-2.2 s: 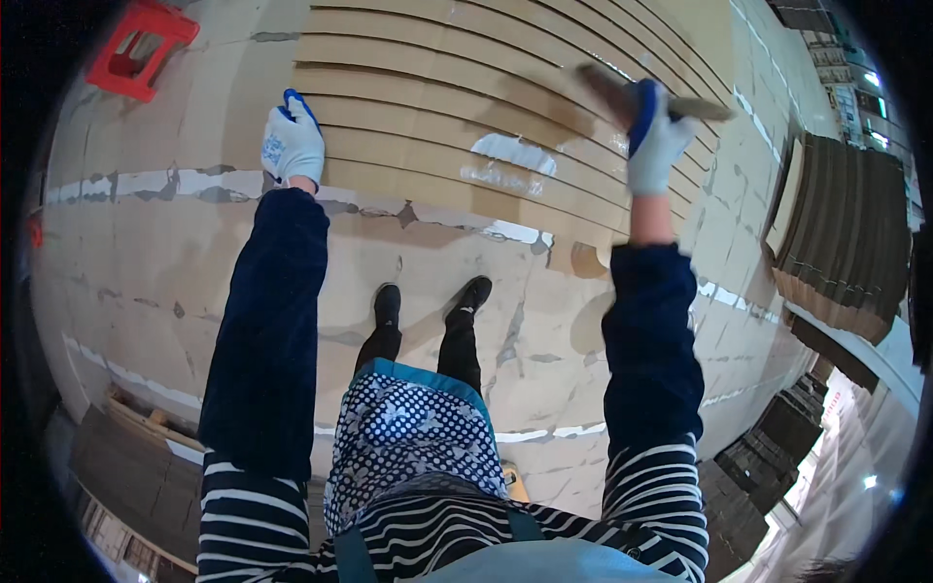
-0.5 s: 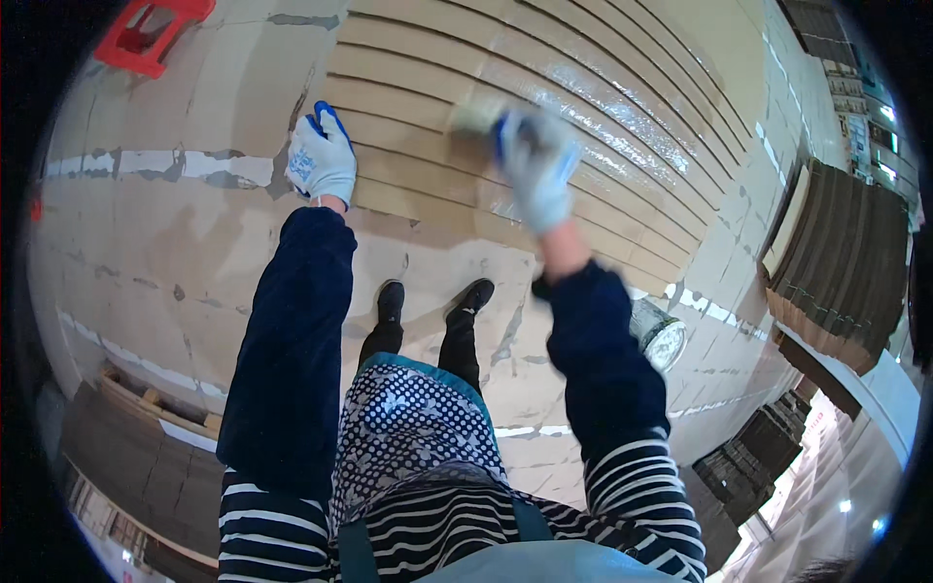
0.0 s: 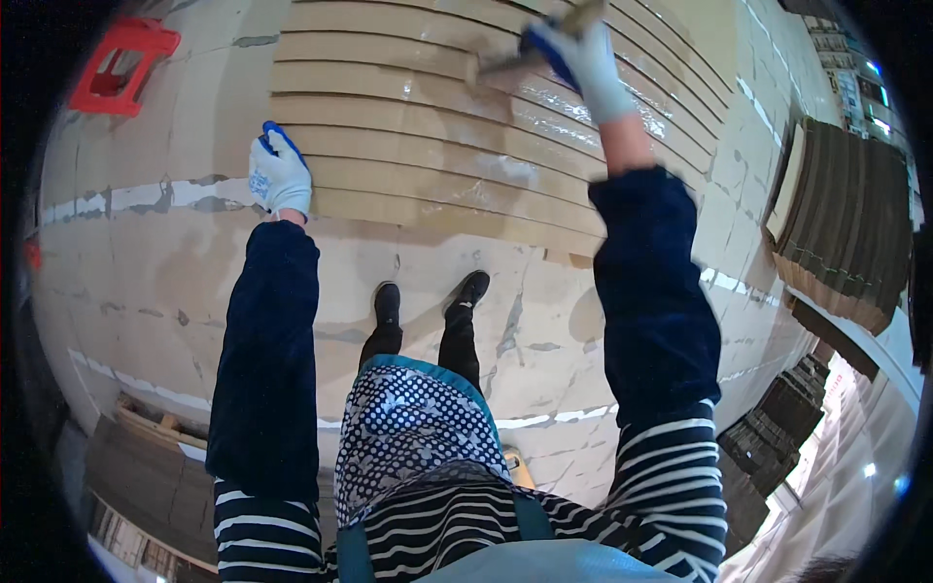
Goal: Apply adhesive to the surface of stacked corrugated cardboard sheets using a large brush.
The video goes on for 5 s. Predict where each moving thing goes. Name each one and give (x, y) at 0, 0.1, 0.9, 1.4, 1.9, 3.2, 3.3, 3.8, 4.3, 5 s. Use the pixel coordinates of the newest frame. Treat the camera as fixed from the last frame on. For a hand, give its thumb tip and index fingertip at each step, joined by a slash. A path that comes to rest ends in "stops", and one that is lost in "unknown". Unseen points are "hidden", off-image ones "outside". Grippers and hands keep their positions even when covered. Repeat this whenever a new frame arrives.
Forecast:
large wooden-handled brush: (522, 60) (547, 160) (556, 22) (578, 241) (607, 241) (563, 231) (497, 258) (433, 243) (423, 248) (441, 209)
left hand: (275, 127)/(274, 141) (273, 128)/(273, 142) (262, 131)/(261, 138) (261, 128)/(259, 135) (261, 126)/(254, 127) (275, 121)/(271, 132) (278, 121)/(274, 135) stops
right hand: (533, 41)/(549, 39) (551, 134)/(570, 132) (569, 18)/(571, 15) (588, 214)/(596, 223) (630, 223)/(627, 220) (570, 228)/(572, 221) (510, 248)/(512, 243) (460, 221)/(463, 217) (428, 240)/(428, 226) (436, 227)/(435, 215)

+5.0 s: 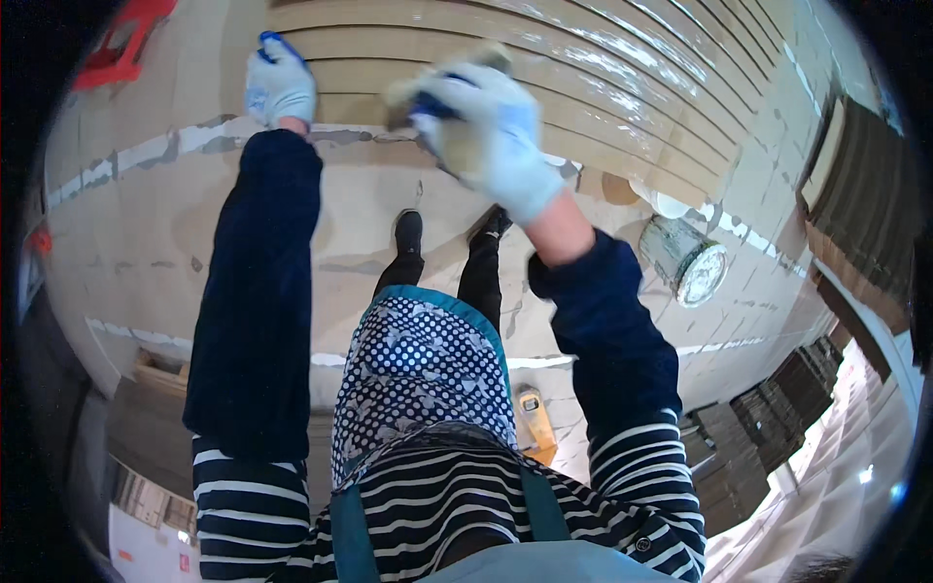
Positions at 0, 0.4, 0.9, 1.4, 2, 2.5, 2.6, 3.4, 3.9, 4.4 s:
large wooden-handled brush: (443, 99) (589, 151) (711, 100) (696, 114) (703, 90) stops
fanned stack of cardboard sheets: (547, 66) (547, 66) (547, 66) (547, 66) (537, 8) (532, 36) (554, 46) (524, 69) (527, 68) (540, 66)
left hand: (274, 35)/(273, 53) (263, 41)/(263, 55) (240, 49)/(233, 52) (229, 53)/(221, 55) (218, 93)/(221, 92) (192, 93)/(198, 90) (160, 100)/(176, 79) (220, 53)/(209, 77) (224, 84)/(217, 112) (203, 85)/(209, 79)
right hand: (440, 125)/(439, 110) (567, 169)/(571, 157) (687, 125)/(687, 117) (679, 129)/(688, 115) (688, 170)/(681, 188) (720, 191)/(705, 192) (734, 197)/(722, 185) (715, 162)/(703, 164) (696, 171)/(694, 186) (708, 177)/(693, 170)

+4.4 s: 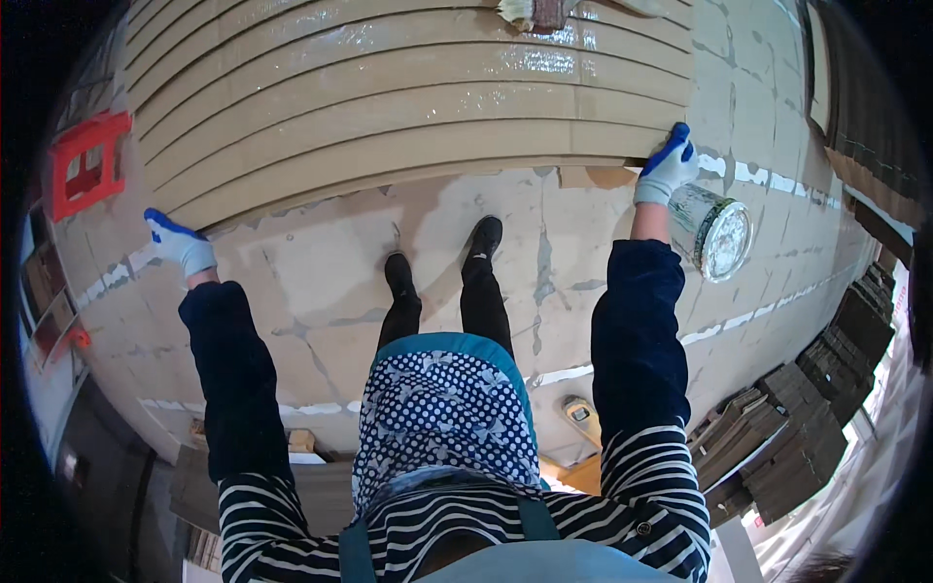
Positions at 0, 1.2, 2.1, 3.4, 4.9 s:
fanned stack of cardboard sheets: (408, 85) (388, 89) (411, 86) (409, 89) (380, 75)
left hand: (152, 213)/(159, 203) (184, 204)/(188, 209) (153, 202)/(160, 204) (151, 207)/(160, 199) (174, 164)/(179, 157)
right hand: (687, 130)/(669, 128) (664, 133)/(671, 136) (682, 113)/(672, 121) (685, 121)/(668, 124) (671, 74)/(666, 77)

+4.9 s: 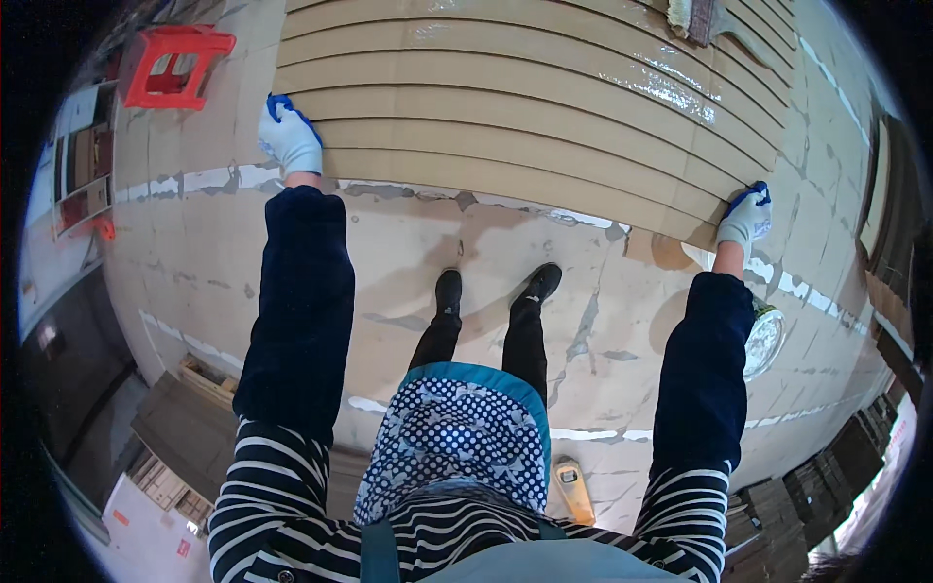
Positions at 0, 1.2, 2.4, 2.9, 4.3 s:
fanned stack of cardboard sheets: (525, 102) (547, 87) outside outside (567, 25)
left hand: (283, 102)/(290, 97) (243, 75)/(251, 70) (291, 37)/(284, 56) (291, 42)/(280, 55) (268, 91)/(270, 79)
right hand: (762, 185)/(756, 185) (775, 152)/(769, 157) (762, 140)/(760, 151) (767, 138)/(765, 150) (775, 114)/(780, 128)

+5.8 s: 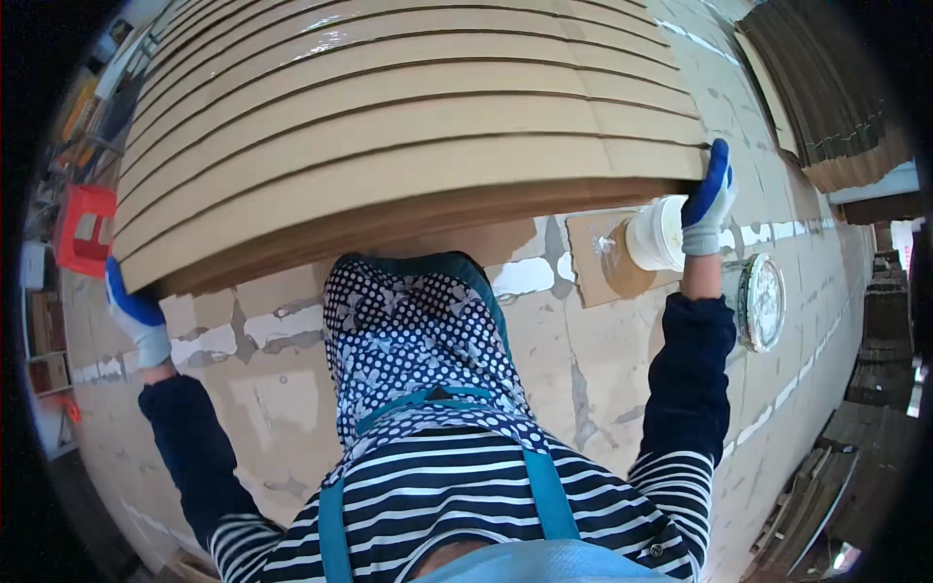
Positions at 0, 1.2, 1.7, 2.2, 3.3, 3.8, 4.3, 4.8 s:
fanned stack of cardboard sheets: (401, 109) (397, 78) (399, 90) (411, 112) (386, 65) (390, 52) (392, 36) (391, 35)
left hand: (110, 268)/(113, 249) (121, 243)/(120, 255) (138, 253)/(136, 271) (118, 276)/(107, 257) (195, 123)/(188, 149) (197, 126)/(187, 150) (170, 90)/(180, 89) (178, 92)/(166, 111)
right hand: (725, 144)/(713, 134) (701, 123)/(687, 135) (667, 148)/(680, 174) (706, 153)/(696, 150) (655, 66)/(665, 73) (642, 70)/(651, 77) (644, 65)/(651, 88) (638, 69)/(642, 90)

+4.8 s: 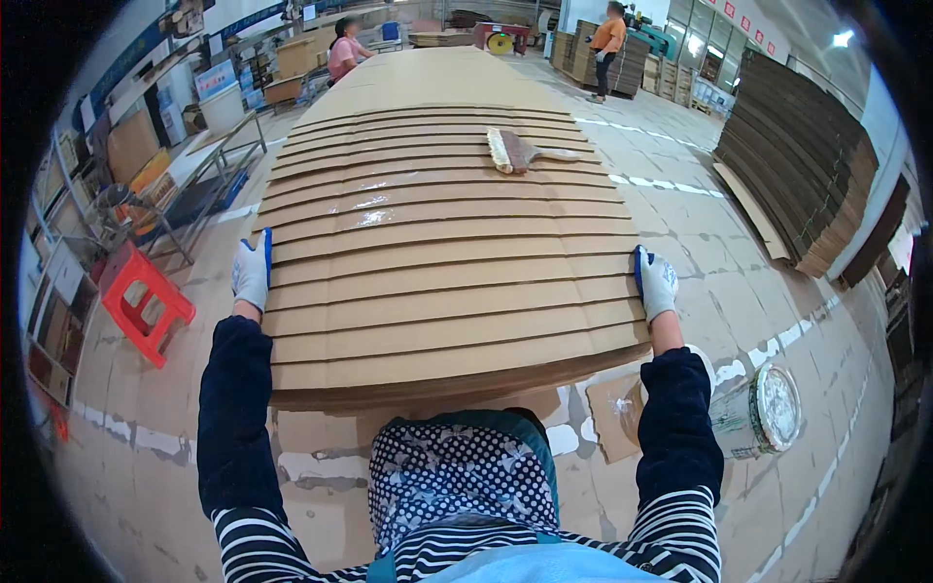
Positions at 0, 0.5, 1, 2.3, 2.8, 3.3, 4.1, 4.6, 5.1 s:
fanned stack of cardboard sheets: (445, 226) (445, 229) (443, 230) (468, 280) stops
white plastic glue bucket: (703, 370) (703, 370) (703, 370) (703, 370) (682, 373) (669, 383) (677, 393) (674, 384) (622, 425)
small cardboard scrap mat: (615, 417) (615, 417) (615, 417) (615, 417) (615, 417) (615, 417) (627, 414) (627, 401) (563, 445)
left hand: (265, 230)/(248, 241) (261, 232)/(240, 241) (264, 232)/(242, 242) (228, 227)/(231, 223) (244, 227)/(241, 224) (249, 226)/(248, 223) (239, 224)/(242, 214) (246, 225)/(243, 223) (242, 226)/(239, 221)
right hand: (640, 249)/(644, 265) (637, 248)/(640, 266) (636, 250)/(643, 264) (662, 423)/(650, 425) (677, 391)/(672, 401) (669, 399)/(668, 403) (627, 443)/(625, 454) (599, 431)/(593, 432) (529, 474)/(523, 476)

